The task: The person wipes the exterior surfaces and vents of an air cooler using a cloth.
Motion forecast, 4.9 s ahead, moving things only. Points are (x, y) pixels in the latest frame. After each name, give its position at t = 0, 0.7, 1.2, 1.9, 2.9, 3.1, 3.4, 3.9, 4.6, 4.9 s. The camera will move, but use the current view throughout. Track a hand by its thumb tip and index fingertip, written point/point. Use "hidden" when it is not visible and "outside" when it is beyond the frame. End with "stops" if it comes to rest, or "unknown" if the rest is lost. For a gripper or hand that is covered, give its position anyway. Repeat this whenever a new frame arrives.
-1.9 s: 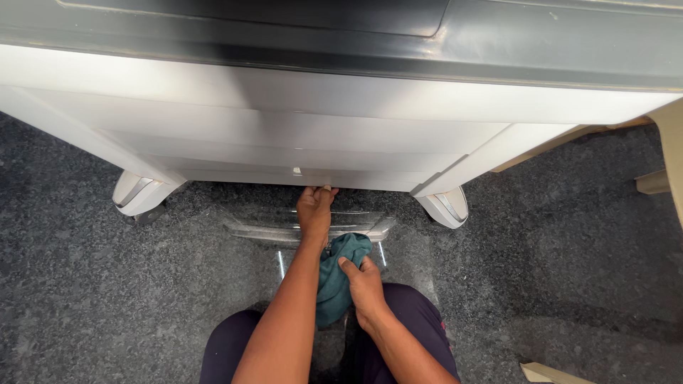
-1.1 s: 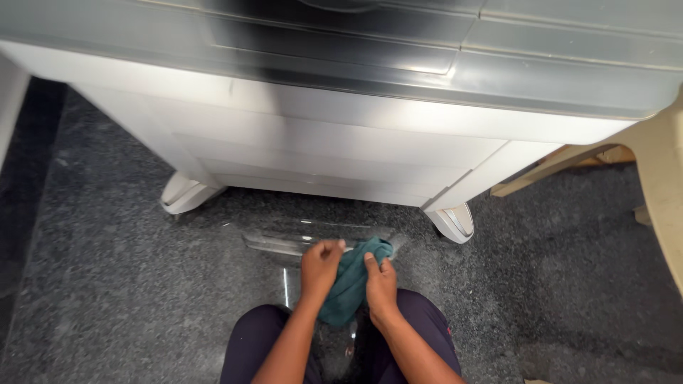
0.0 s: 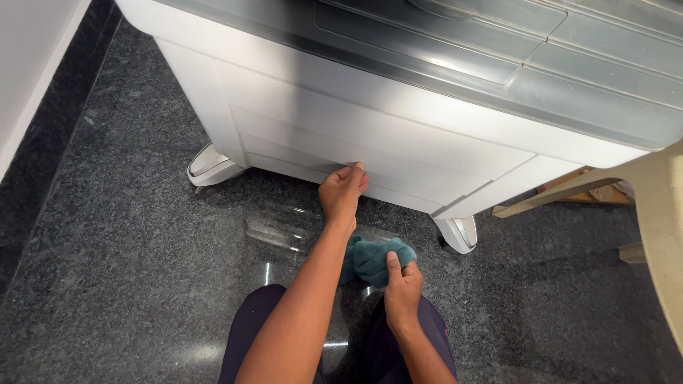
teal cloth: (374, 261) (418, 210) (400, 193) (430, 199) (435, 206) (435, 206) (435, 207) (427, 198) (433, 196) (440, 198)
left hand: (359, 165)/(359, 170) (356, 179)/(356, 183) (357, 221)/(356, 217) (404, 188)/(400, 184) (422, 171)/(424, 184) (423, 170)/(424, 182) (422, 171)/(425, 180) (383, 181)/(391, 185) (377, 171)/(374, 173) (427, 167)/(417, 177)
right hand: (393, 254)/(384, 253) (412, 210)/(416, 199) (419, 210)/(417, 188) (398, 208)/(415, 191) (385, 218)/(404, 205) (386, 217)/(403, 205) (387, 217)/(402, 207) (383, 203)/(395, 192) (403, 196)/(417, 180) (391, 199)/(410, 185)

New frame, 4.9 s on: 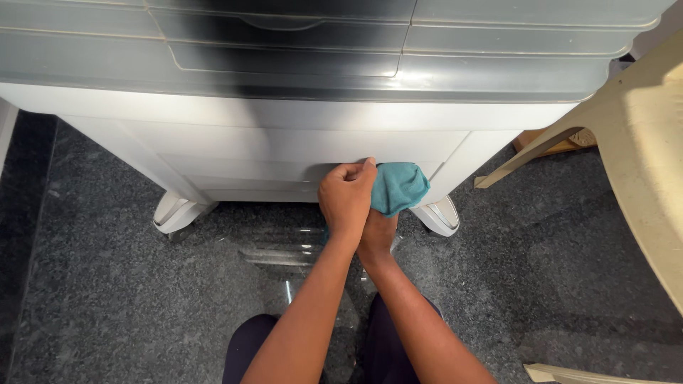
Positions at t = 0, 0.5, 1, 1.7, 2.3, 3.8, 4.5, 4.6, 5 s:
teal cloth: (398, 188) (396, 184) (396, 185) (362, 176) (422, 177) (388, 153) (436, 142) (456, 144) (544, 142)
left hand: (372, 162)/(366, 173) (365, 161)/(367, 168) (366, 161)/(366, 166) (326, 158)/(326, 168) (372, 153)/(365, 163) (302, 169)/(306, 175) (272, 160)/(277, 155) (273, 157)/(280, 152) (215, 157)/(224, 151)
right hand: (349, 199)/(365, 181) (350, 199)/(363, 183) (360, 195)/(367, 181) (363, 193)/(370, 166) (395, 181)/(400, 161) (371, 156)/(387, 148) (391, 141)/(418, 134) (386, 127)/(416, 113) (505, 100)/(563, 71)

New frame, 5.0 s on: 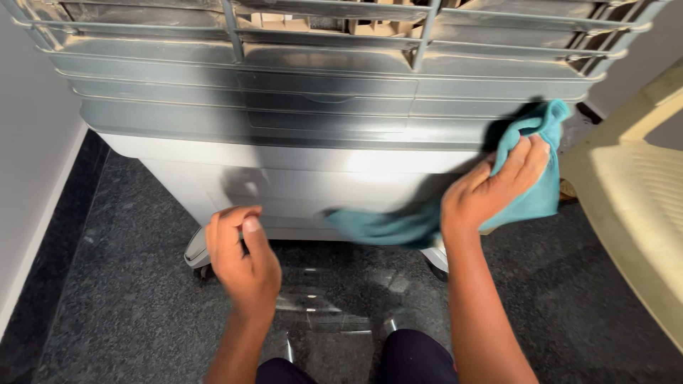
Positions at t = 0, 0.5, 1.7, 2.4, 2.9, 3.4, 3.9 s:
teal cloth: (518, 197) (433, 188) (415, 197) (458, 207) (451, 205) (451, 203) (449, 208)
grey and white air cooler: (331, 117) (331, 117) (331, 117) (331, 117) (331, 117) (307, 57) (297, 91)
left hand: (259, 213)/(264, 208) (260, 163)/(263, 163) (336, 110)/(308, 71) (342, 114)/(302, 67) (335, 118)/(295, 64) (318, 120)/(279, 62) (319, 123)/(275, 75)
right hand: (482, 165)/(523, 143) (461, 178)/(482, 139) (426, 109)/(434, 70) (483, 108)/(491, 81) (482, 105)/(490, 78) (481, 109)/(493, 85) (484, 117)/(491, 92)

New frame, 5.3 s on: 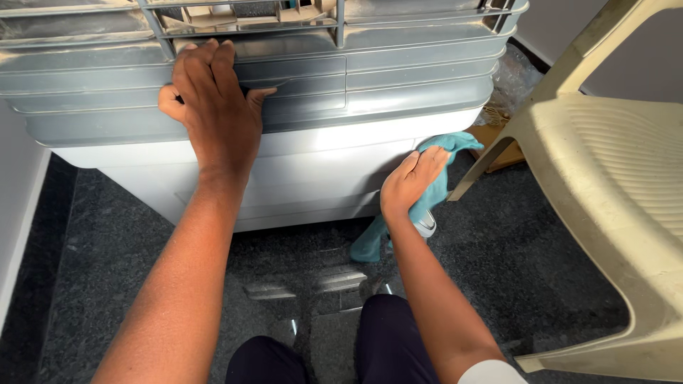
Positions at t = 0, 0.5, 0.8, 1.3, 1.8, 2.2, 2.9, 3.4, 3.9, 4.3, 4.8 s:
teal cloth: (429, 197) (401, 221) (404, 216) (423, 204) (423, 211) (396, 238) (342, 335) (335, 377) outside (337, 226) (373, 147)
grey and white air cooler: (272, 96) (268, 96) (269, 95) (270, 113) (266, 86) (238, 99) (203, 138) (205, 171) (188, 197) (130, 192) (140, 164)
left hand: (270, 94)/(224, 53) (267, 90)/(219, 51) (265, 90)/(216, 50) (279, 92)/(234, 57) (289, 91)/(245, 50) (215, 94)/(156, 42) (375, 181)/(302, 105) (374, 132)/(280, 76) (148, 207)/outside (118, 193)/outside (134, 189)/outside
right hand: (414, 156)/(437, 145) (424, 168)/(440, 147) (429, 161)/(442, 142) (477, 119)/(469, 104) (448, 137)/(439, 134) (419, 156)/(413, 151) (318, 326)/(319, 327) outside (373, 332)/(364, 333) (386, 163)/(373, 155) (342, 133)/(340, 123)

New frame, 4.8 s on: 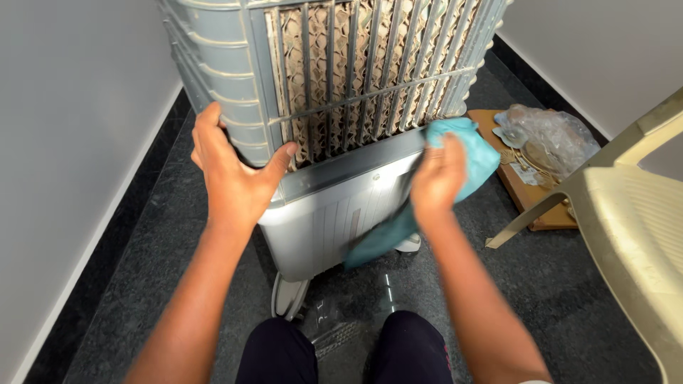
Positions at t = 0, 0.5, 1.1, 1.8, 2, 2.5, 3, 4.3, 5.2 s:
teal cloth: (454, 171) (431, 176) (352, 234) (330, 264) (331, 232) (296, 275) (323, 185) (326, 285) (342, 263)
grey and white air cooler: (326, 128) (328, 126) (320, 135) (317, 134) (327, 140) (319, 146) (327, 130) (335, 132) (317, 135)
left hand: (294, 150)/(222, 105) (288, 146)/(221, 108) (269, 129)/(223, 101) (271, 135)/(235, 101) (269, 143)/(244, 105) (255, 139)/(239, 103) (292, 139)/(241, 100) (302, 145)/(243, 99) (301, 145)/(241, 97)
right hand: (431, 154)/(430, 146) (444, 136)/(447, 132) (374, 163)/(366, 161) (375, 177)/(370, 166) (337, 191)/(325, 176) (310, 198)/(296, 167) (332, 209)/(318, 182) (368, 192)/(364, 157) (368, 190)/(355, 158)

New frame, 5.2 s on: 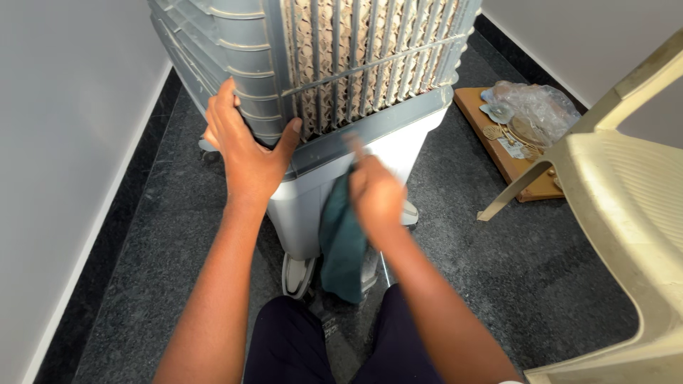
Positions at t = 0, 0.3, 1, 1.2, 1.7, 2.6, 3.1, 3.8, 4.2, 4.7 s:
teal cloth: (343, 237) (374, 185) (379, 205) (391, 164) (447, 182) (437, 159) (433, 159) (404, 181) (411, 171) (433, 223)
grey and white air cooler: (315, 112) (310, 113) (315, 120) (322, 113) (327, 106) (330, 96) (332, 94) (334, 92) (327, 84) (337, 111)
left hand: (299, 123)/(240, 77) (294, 124)/(237, 76) (296, 125)/(239, 82) (299, 124)/(241, 81) (304, 127)/(245, 85) (293, 135)/(230, 95) (301, 135)/(234, 93) (299, 130)/(232, 89) (296, 123)/(227, 87) (301, 129)/(235, 90)
right hand: (364, 167)/(351, 135) (339, 185)/(330, 152) (420, 141)/(420, 110) (379, 162)/(379, 134) (491, 121)/(486, 121) (466, 111)/(468, 109) (455, 119)/(454, 118) (447, 124)/(445, 119) (453, 126)/(448, 129) (456, 188)/(451, 184)

